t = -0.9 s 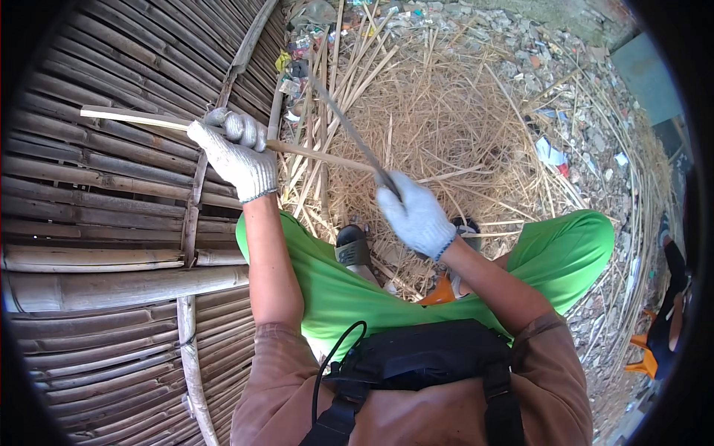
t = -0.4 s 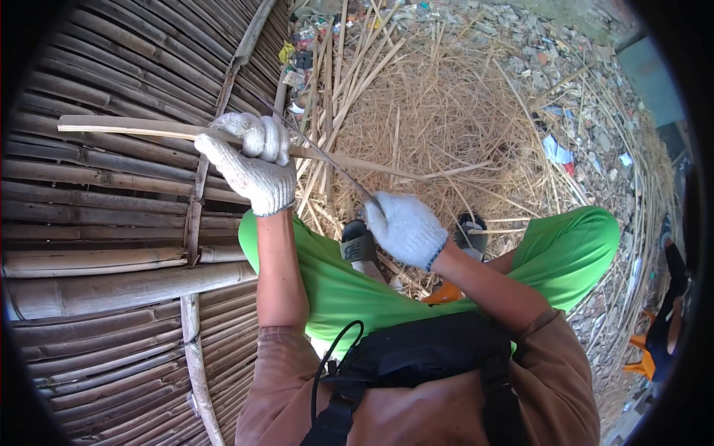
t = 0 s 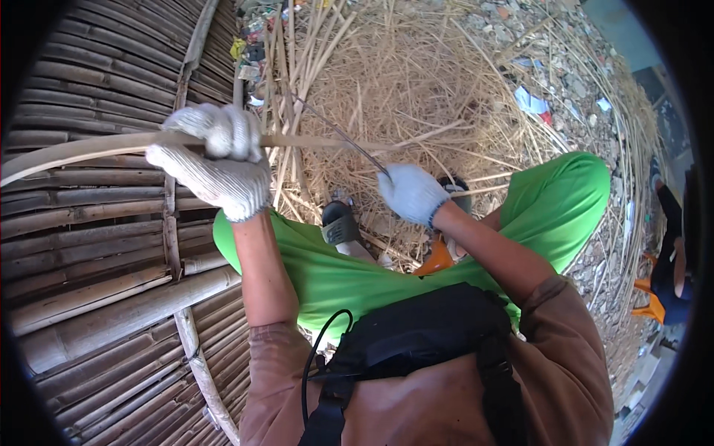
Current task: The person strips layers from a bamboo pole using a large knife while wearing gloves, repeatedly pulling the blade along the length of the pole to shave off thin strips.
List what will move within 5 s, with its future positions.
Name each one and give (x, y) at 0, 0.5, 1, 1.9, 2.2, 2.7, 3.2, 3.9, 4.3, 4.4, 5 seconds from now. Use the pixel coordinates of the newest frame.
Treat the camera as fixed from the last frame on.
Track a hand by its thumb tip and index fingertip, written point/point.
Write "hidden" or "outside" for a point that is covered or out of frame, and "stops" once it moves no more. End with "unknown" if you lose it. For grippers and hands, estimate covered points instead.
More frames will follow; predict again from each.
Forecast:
long thin bamboo strip: (270, 140) (262, 142) (278, 132) (269, 135) (258, 142) (255, 155) (258, 155) (216, 141) (202, 110) (206, 90) (240, 55)
large knife: (357, 147) (344, 151) (406, 164) (394, 169) (337, 151) (402, 174) (358, 173) (384, 176) (349, 129) (315, 123) (309, 91)
left hand: (140, 164)/(202, 129) (133, 160)/(183, 137) (137, 148)/(186, 125) (143, 139)/(188, 119) (129, 154)/(169, 137) (124, 171)/(154, 163) (132, 162)/(150, 170) (137, 149)/(155, 145) (106, 96)/(121, 89) (118, 59)/(131, 59) (156, 1)/(163, 24)
right hand: (378, 175)/(389, 184) (370, 183)/(380, 192) (402, 186)/(404, 189) (402, 198)/(404, 197) (364, 182)/(368, 187) (401, 208)/(404, 207) (369, 192)/(373, 191) (379, 202)/(378, 211) (349, 153)/(358, 159) (326, 148)/(338, 153) (329, 124)/(345, 136)

